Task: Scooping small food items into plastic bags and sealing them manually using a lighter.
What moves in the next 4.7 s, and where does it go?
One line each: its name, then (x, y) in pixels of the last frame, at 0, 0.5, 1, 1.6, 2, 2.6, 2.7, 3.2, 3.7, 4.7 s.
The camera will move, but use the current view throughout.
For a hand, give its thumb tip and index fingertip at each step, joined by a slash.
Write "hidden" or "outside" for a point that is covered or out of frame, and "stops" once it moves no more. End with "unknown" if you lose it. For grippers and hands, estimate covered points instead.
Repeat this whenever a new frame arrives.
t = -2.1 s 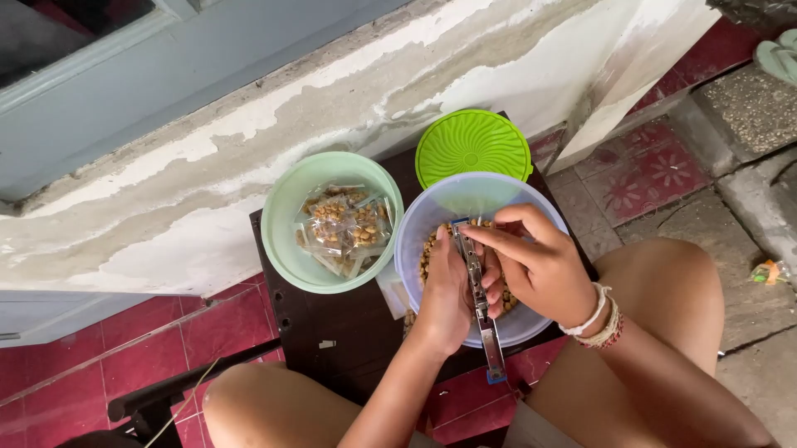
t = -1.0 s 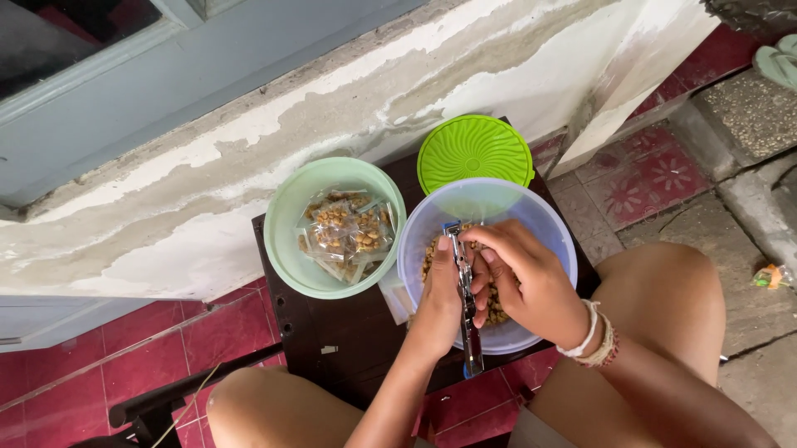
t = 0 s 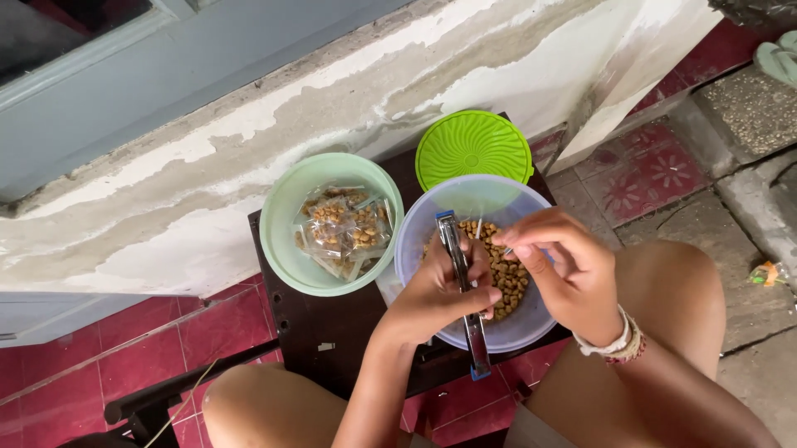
blue and silver stapler: (464, 294) (477, 300) (483, 298) (478, 303) (462, 296) (511, 258) (522, 254) (662, 149) (634, 169) (542, 219)
small clear packet filled with nuts: (409, 329) (409, 329) (409, 329) (409, 329) (409, 329) (409, 329) (409, 329) (410, 330) (403, 335) (468, 237)
left hand: (492, 294)/(477, 254) (511, 315)/(498, 267) (473, 237)/(470, 255) (470, 245)/(473, 253) (436, 233)/(449, 248) (538, 304)/(514, 233) (536, 302)/(519, 260) (415, 327)/(391, 350) (411, 341)/(401, 332) (490, 258)/(480, 216)
right hand: (519, 243)/(510, 243) (483, 264)/(482, 263) (510, 236)/(492, 234) (529, 242)/(511, 239) (499, 299)/(475, 299) (538, 288)/(493, 211) (547, 265)/(502, 211) (709, 118)/(679, 113) (671, 136)/(627, 132) (500, 224)/(504, 219)

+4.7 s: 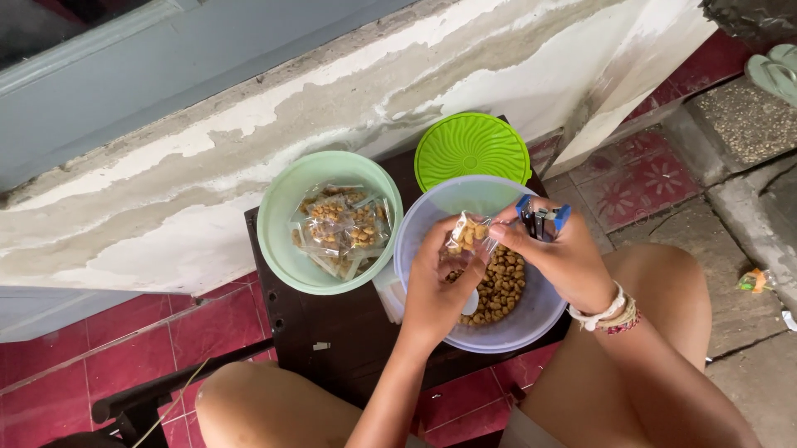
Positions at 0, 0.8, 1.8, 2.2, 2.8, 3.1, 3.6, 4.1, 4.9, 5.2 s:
blue and silver stapler: (540, 220) (502, 246) (507, 241) outside (358, 356) (386, 354) stops
small clear packet filled with nuts: (468, 236) (468, 212) (441, 214) (322, 222) stops
small clear plastic bag: hidden hidden hidden hidden hidden hidden hidden (370, 340) (454, 250) (454, 252)
left hand: (489, 258)/(479, 216) (463, 241)/(441, 218) (436, 247)/(419, 223) (311, 229)/(292, 208) (318, 241)/(324, 227) (326, 240)/(332, 230) (326, 243)/(333, 230) (345, 262)/(348, 243) (456, 258)/(459, 255) (456, 258)/(457, 254)
right hand: (499, 225)/(502, 220) (495, 232)/(478, 224) (523, 223)/(498, 215) outside/(375, 440) (382, 365)/(366, 350) (393, 336)/(373, 320) (405, 310)/(401, 318) (375, 371)/(369, 371) (484, 257)/(481, 257) (451, 257)/(456, 261)

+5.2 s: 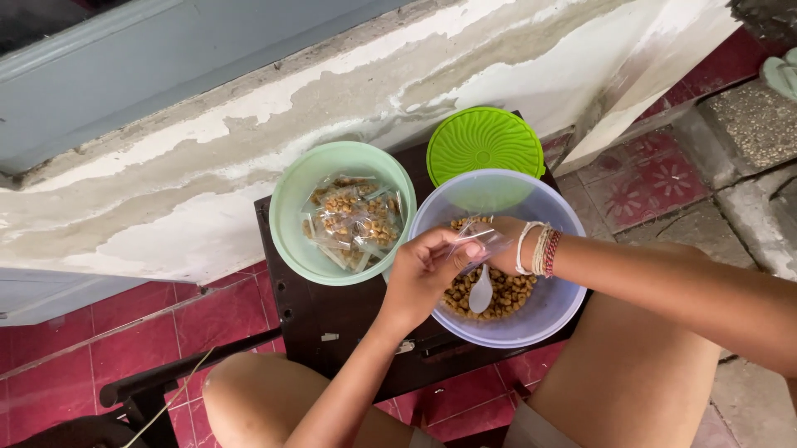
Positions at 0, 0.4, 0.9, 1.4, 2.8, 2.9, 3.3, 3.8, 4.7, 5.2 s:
small clear plastic bag: (476, 243) (471, 231) (465, 226) (477, 231) (470, 227) (469, 226) (463, 217) (476, 225) (484, 233) (487, 230)
white plastic spoon: (483, 276) (478, 264) (471, 250) (473, 256) (469, 276) (465, 274) (506, 240) (540, 163) (535, 185) (522, 189)
left hand: (479, 249)/(479, 245) (478, 229)/(480, 230) (466, 222)/(466, 226) (483, 228)/(477, 231) (477, 224)/(475, 228) (470, 224)/(471, 227) (462, 222)/(454, 230) (473, 228)/(476, 227) (481, 231)/(487, 228) (480, 229)/(482, 217)
right hand: (466, 249)/(471, 254) (492, 228)/(495, 220) (486, 222)/(485, 223) (487, 224)/(490, 223) (489, 246)/(489, 233) (495, 233)/(492, 229) (539, 205)/(530, 219) (616, 140)/(586, 151) (612, 163)/(584, 170) (600, 169)/(575, 175)

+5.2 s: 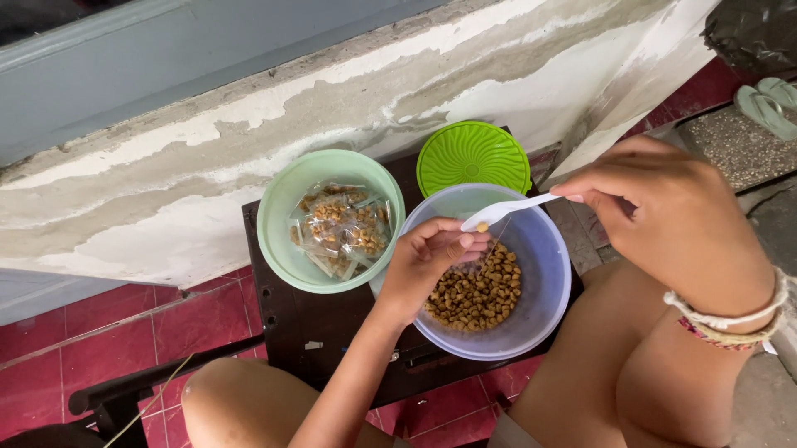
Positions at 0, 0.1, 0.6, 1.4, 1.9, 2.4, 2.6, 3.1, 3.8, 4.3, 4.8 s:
small clear plastic bag: (477, 244) (477, 243) (474, 246) (473, 249) (470, 236) (463, 243) (460, 241) (461, 241) (469, 244) (469, 245) (462, 244)
white plastic spoon: (513, 207) (512, 205) (521, 212) (506, 220) (507, 230) (448, 279) (450, 279) (455, 277) (462, 275) (454, 287) (459, 262)
left hand: (470, 243)/(473, 230) (471, 242)/(472, 223) (473, 244)/(476, 222) (477, 249)/(472, 223) (473, 249)/(463, 217) (472, 245)/(470, 226) (470, 247)/(468, 226) (473, 249)/(467, 222) (476, 249)/(468, 221) (473, 248)/(465, 221) (469, 247)/(457, 214)
right hand: (588, 189)/(564, 194) (586, 186)/(564, 195) (608, 191)/(575, 202) (572, 209)/(551, 210) (530, 209)/(523, 205) (464, 240)/(472, 248) (459, 239)/(466, 247) (458, 241)/(456, 228) (478, 237)/(477, 228) (473, 243)/(468, 225) (494, 203)/(483, 195)

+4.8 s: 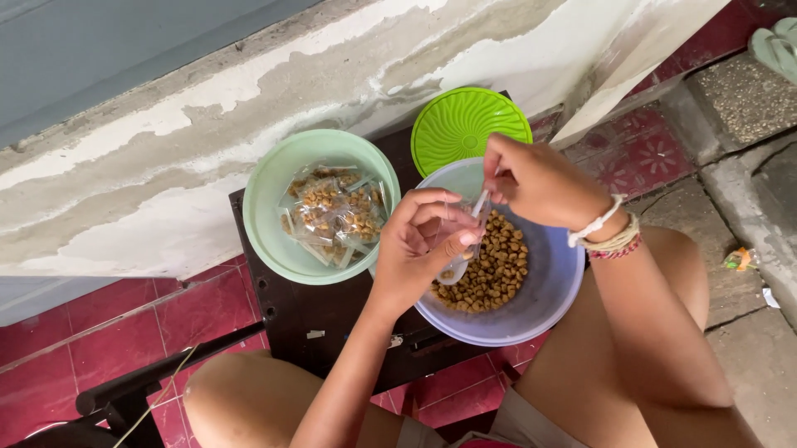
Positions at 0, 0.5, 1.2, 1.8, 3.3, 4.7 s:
white plastic spoon: (463, 246) (526, 159) (535, 155) (526, 169) hidden hidden
left hand: (474, 235)/(460, 199) (477, 238)/(471, 202) (475, 242)/(468, 202) (473, 240)/(464, 201) (487, 242)/(477, 199) (487, 242)/(475, 200)
right hand: (498, 181)/(486, 173) (600, 105)/(615, 106) (629, 99)/(660, 95) (622, 118)/(637, 114) (470, 221)/(474, 215) (471, 218)/(475, 209)

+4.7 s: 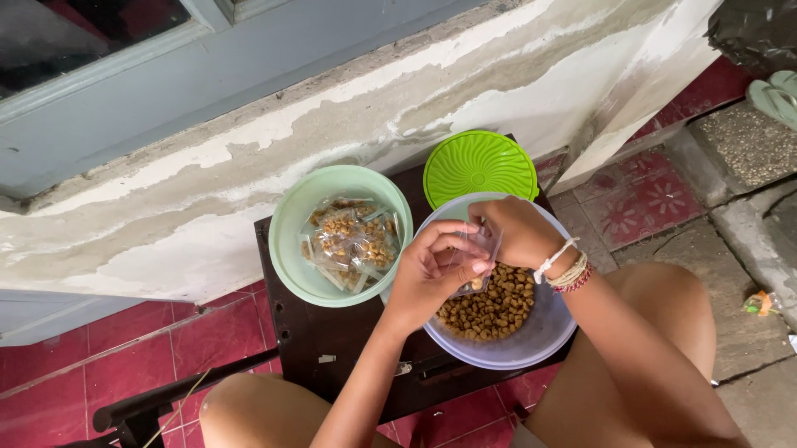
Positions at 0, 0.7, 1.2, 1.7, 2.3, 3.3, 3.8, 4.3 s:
white plastic spoon: hidden (452, 295) (493, 223) (533, 180) (528, 184) hidden hidden hidden
right hand: (476, 248)/(481, 240) (485, 230)/(487, 229) (539, 192)/(545, 192) (622, 158)/(642, 157) (626, 157)/(652, 160) (485, 241)/(487, 232) (487, 252)/(482, 233) (480, 259)/(479, 237)

